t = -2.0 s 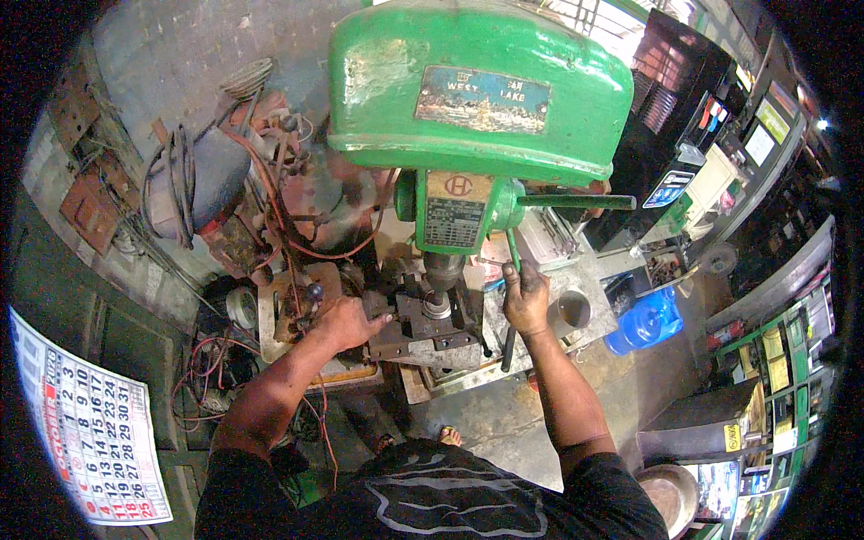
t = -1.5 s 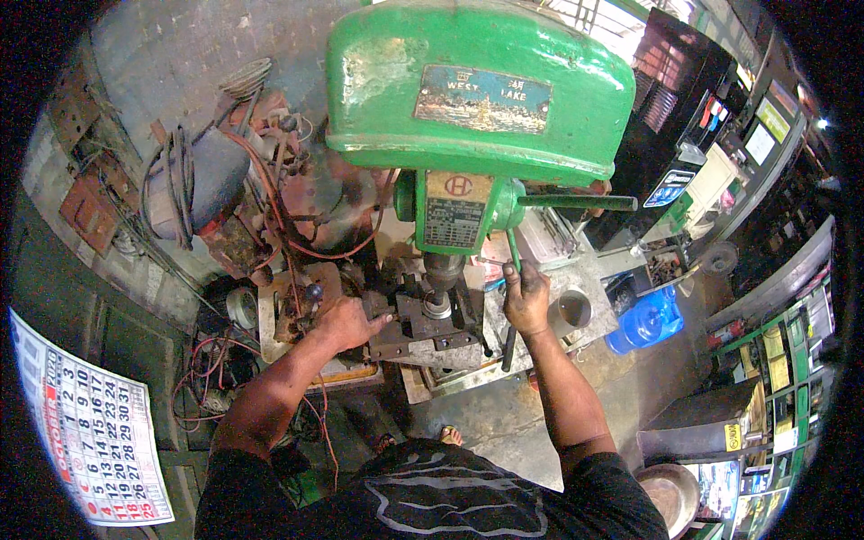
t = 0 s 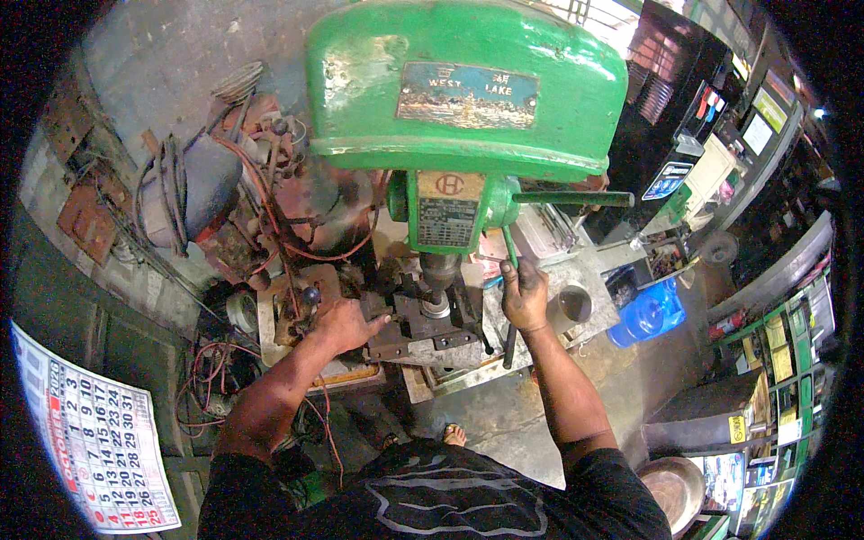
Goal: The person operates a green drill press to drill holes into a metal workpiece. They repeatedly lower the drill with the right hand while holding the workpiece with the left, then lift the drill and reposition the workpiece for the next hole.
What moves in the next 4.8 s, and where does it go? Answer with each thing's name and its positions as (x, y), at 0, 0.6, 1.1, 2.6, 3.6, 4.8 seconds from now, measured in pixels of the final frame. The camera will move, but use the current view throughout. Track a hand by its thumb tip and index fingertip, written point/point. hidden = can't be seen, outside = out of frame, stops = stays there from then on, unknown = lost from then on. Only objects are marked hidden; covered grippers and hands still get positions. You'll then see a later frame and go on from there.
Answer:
drill press feed handle: (510, 247) (510, 247) (511, 247) (521, 167) (548, 232) (513, 245)
right hand: (503, 263)/(505, 270) (504, 263)/(504, 269) (504, 264)/(504, 270) (553, 80)/(547, 72) (587, 267)/(590, 239) (505, 256)/(504, 256)

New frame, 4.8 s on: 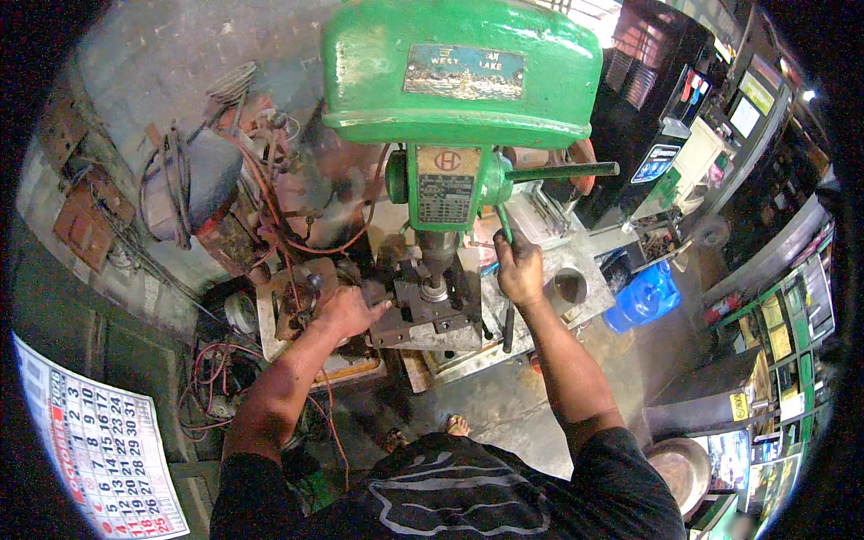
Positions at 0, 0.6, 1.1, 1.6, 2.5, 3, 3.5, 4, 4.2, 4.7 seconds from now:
drill press feed handle: (506, 227) (505, 226) (505, 224) (504, 224) (506, 230) (504, 224) (504, 224) (535, 210) (516, 150) (512, 147)
right hand: (499, 238)/(498, 238) (499, 235)/(498, 237) (498, 235)/(498, 239) (499, 236)/(500, 241) (499, 239)/(501, 243) (498, 236)/(499, 238) (499, 236)/(499, 238) (567, 229)/(561, 200) (570, 97)/(566, 85) (545, 73)/(543, 65)

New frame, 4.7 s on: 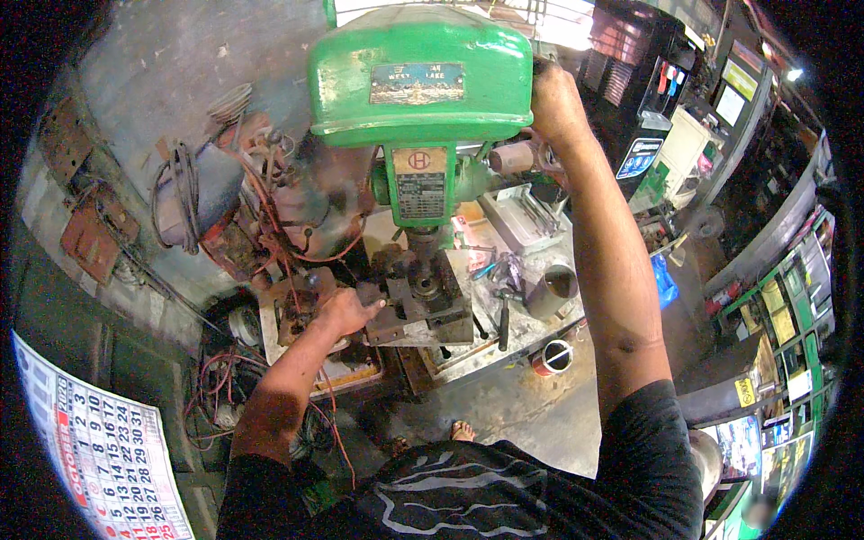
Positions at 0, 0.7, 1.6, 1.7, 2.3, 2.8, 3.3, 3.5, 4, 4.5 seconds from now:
drill press feed handle: (487, 148) (509, 199) (483, 224) stops
right hand: (512, 78)/(511, 71) (541, 223)/(541, 216) (476, 238)/(481, 240) stops

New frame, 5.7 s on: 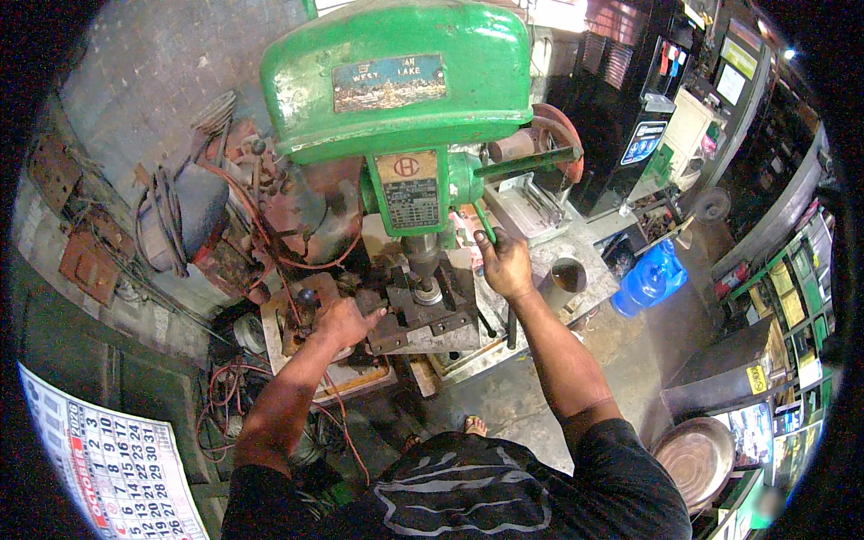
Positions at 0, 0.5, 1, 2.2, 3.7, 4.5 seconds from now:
drill press feed handle: (485, 224) (484, 224) (484, 224) (504, 217) hidden hidden
left hand: (383, 313)/(351, 319) (383, 312)/(351, 320) (383, 312)/(352, 319) (384, 312)/(354, 319) (383, 315)/(349, 322) (396, 343)/(381, 329)
right hand: (477, 233)/(485, 240) (477, 231)/(491, 247) (477, 233)/(487, 243) (523, 230)/(522, 208) (489, 87)/(494, 73) (587, 250)/(602, 241)

